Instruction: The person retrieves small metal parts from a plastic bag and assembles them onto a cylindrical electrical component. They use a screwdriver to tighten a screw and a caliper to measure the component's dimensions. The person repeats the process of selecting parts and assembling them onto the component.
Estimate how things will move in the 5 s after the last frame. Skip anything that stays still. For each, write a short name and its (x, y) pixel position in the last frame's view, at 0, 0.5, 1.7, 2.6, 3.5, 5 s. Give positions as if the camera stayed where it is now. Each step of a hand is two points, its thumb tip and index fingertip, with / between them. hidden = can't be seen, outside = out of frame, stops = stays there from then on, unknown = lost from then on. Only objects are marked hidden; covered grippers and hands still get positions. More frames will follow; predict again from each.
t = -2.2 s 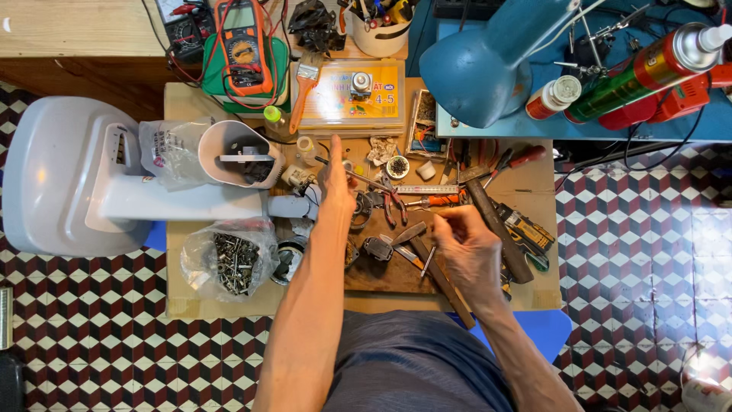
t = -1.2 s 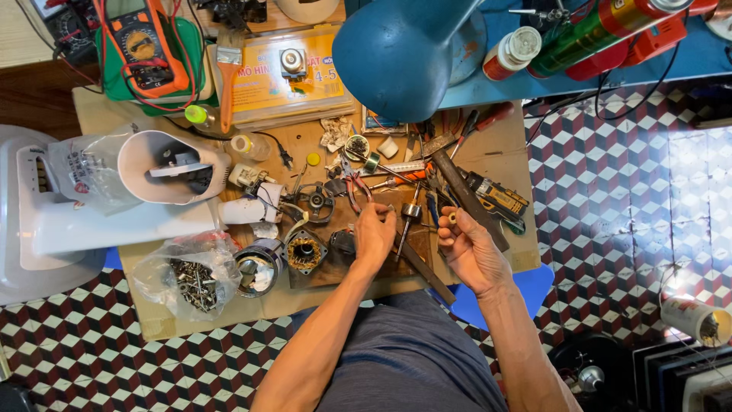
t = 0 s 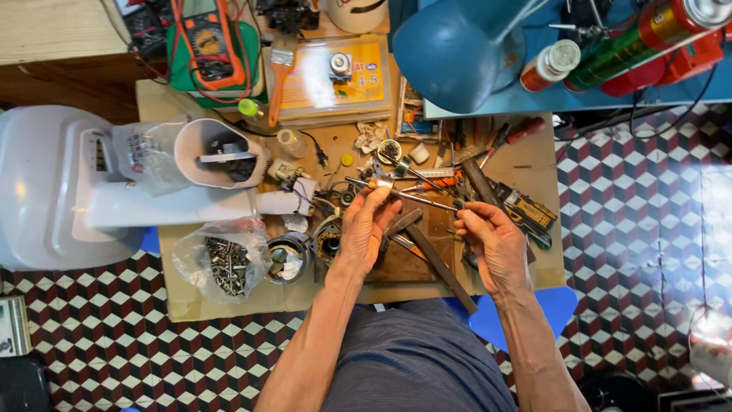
silver motor rotor with steel shaft: (383, 188) (356, 184) (377, 207) (404, 203) (395, 198) (381, 210)
small yellowish spacer sleeve: (461, 212) (433, 197) (434, 191) (422, 196) (405, 194) (368, 205)
left hand: (379, 191)/(380, 185) (351, 190)/(352, 184) (361, 203)/(373, 205) (408, 219)/(402, 193) (368, 205)/(399, 203) (376, 217)/(382, 203)
right hand: (471, 214)/(468, 205) (440, 201)/(438, 189) (445, 195)/(432, 177) (439, 193)/(421, 181) (423, 200)/(417, 182) (400, 234)/(403, 221)

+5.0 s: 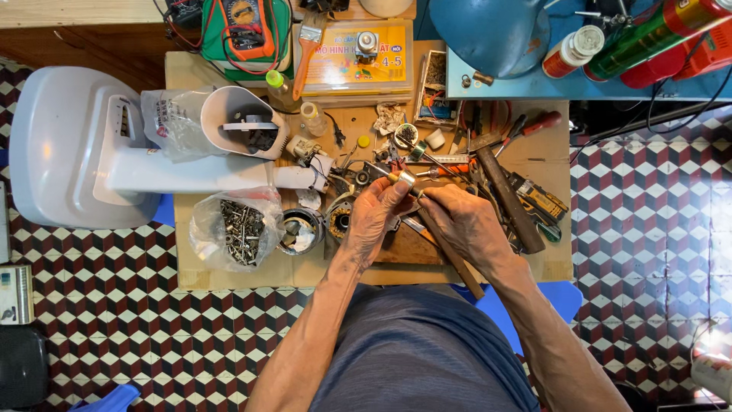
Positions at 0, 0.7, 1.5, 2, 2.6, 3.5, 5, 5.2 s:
silver motor rotor with steel shaft: (405, 183) (401, 185) (338, 188) (344, 173) (359, 171) (350, 166) (398, 166) (397, 165)
green motor rotor with steel shaft: (417, 151) (417, 151) (417, 151) (417, 151) (417, 151) (415, 158) (423, 165) (423, 166)
small yellowish spacer sleeve: (392, 177) (389, 179) (326, 180) (334, 166) (348, 164) (343, 155) (397, 152) (396, 153)
left hand: (400, 188)/(405, 179) (395, 187)/(403, 184) (329, 189)/(335, 179) (335, 172)/(343, 165) (351, 173)/(355, 163) (340, 163)/(345, 159) (393, 160)/(394, 150) (392, 163)/(394, 151)
right hand: (424, 206)/(426, 194) (425, 204)/(427, 193) (453, 155)/(452, 150) (443, 161)/(443, 159) (441, 165)/(440, 162) (413, 167)/(427, 154) (427, 168)/(415, 163) (427, 168)/(414, 164)

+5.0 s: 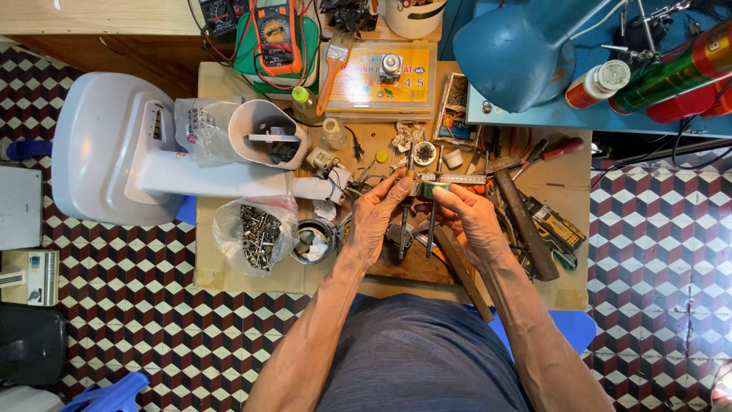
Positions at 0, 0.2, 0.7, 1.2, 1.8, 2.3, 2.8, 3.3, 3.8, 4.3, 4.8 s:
silver motor rotor with steel shaft: (409, 189) (409, 188) (412, 189) (419, 185) (421, 171) (421, 168) (420, 167) (418, 170) (418, 171) (414, 174) (394, 184)
green motor rotor with steel shaft: (435, 191) (434, 192) (439, 191) (447, 188) (450, 175) (448, 170) (448, 169) (443, 172) (444, 172) (439, 175) (417, 180)
small yellowish spacer sleeve: (409, 175) (409, 176) (414, 174) (421, 171) (423, 156) (423, 154) (422, 153) (420, 157) (420, 158) (416, 160) (393, 171)
left hand: (405, 184)/(407, 172) (403, 186)/(407, 173) (408, 186)/(412, 168) (414, 182)/(419, 164) (417, 167)/(423, 153) (417, 164)/(422, 151) (415, 163)/(422, 152) (414, 164)/(418, 156) (414, 166)/(419, 158) (410, 169)/(417, 161) (390, 178)/(393, 173)
right hand: (438, 194)/(427, 187) (439, 194)/(426, 187) (442, 194)/(431, 187) (448, 193)/(438, 188) (451, 179)/(439, 173) (450, 176)/(438, 170) (450, 174)/(439, 170) (450, 176)/(435, 171) (449, 176)/(434, 171) (444, 178)/(430, 174) (423, 185)/(413, 186)

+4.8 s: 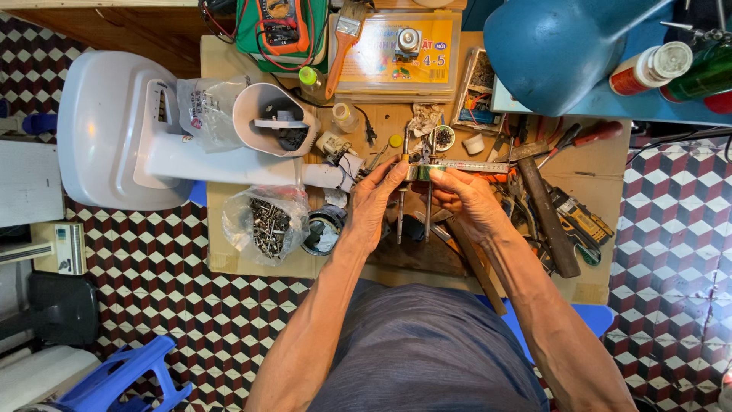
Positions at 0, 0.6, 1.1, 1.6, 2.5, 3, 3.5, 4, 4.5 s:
silver motor rotor with steel shaft: (406, 173) (392, 177) (393, 178) (395, 182) (411, 201) stops
green motor rotor with steel shaft: (431, 173) (417, 176) (418, 177) (418, 181) (477, 210) (474, 216) stops
small yellowish spacer sleeve: (405, 159) (390, 164) (391, 165) (392, 169) (409, 187) stops
left hand: (401, 168)/(404, 159) (386, 175)/(388, 166) (387, 177)/(390, 167) (391, 181)/(388, 169) (403, 195)/(406, 185) (412, 191)/(415, 184) stops
right hand: (438, 175)/(426, 174) (421, 177)/(411, 176) (421, 178)/(411, 179) (422, 183)/(412, 179) (466, 211)/(486, 199) (532, 111)/(538, 100) (526, 112)/(528, 102) (546, 101)/(541, 102) (547, 107)/(538, 108)

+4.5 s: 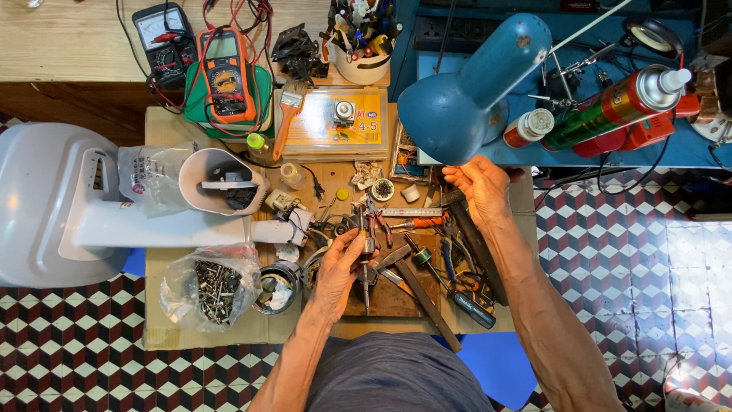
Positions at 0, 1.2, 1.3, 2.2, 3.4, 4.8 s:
silver motor rotor with steel shaft: (365, 244) (363, 246) (362, 246) (368, 243) (372, 258) (367, 244)
left hand: (359, 239)/(362, 232) (356, 241)/(360, 235) (356, 241)/(360, 235) (360, 239)/(364, 232) (376, 248)/(379, 241) (379, 252)/(365, 224)
right hand: (463, 160)/(457, 162) (488, 147)/(488, 147) (490, 146)/(490, 146) (485, 172)/(484, 169) (402, 207)/(396, 213) (378, 235)/(388, 207)

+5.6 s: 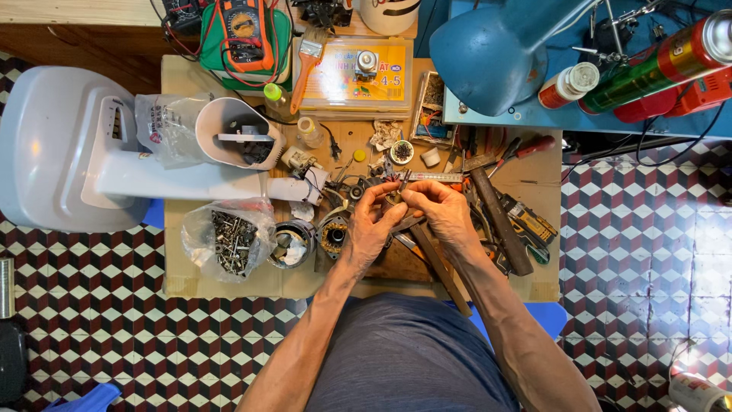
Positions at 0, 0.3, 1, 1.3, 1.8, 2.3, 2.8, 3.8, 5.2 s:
silver motor rotor with steel shaft: (392, 206) (384, 188) (372, 191) (372, 191) (370, 191) (365, 191) (368, 194) (346, 177) (337, 180)
left hand: (403, 207)/(395, 186) (374, 185)/(383, 180) (359, 191)/(368, 186) (360, 193)/(366, 188) (357, 193)/(364, 189) (355, 194)/(360, 188) (361, 195)/(362, 191) (341, 160)/(345, 163) (327, 164)/(338, 170)
right hand: (410, 193)/(407, 191) (408, 209)/(407, 201) (382, 214)/(387, 204) (387, 213)/(387, 206) (384, 213)/(385, 206) (380, 215)/(385, 205) (378, 217)/(387, 200) (370, 206)/(380, 204) (418, 221)/(419, 211)

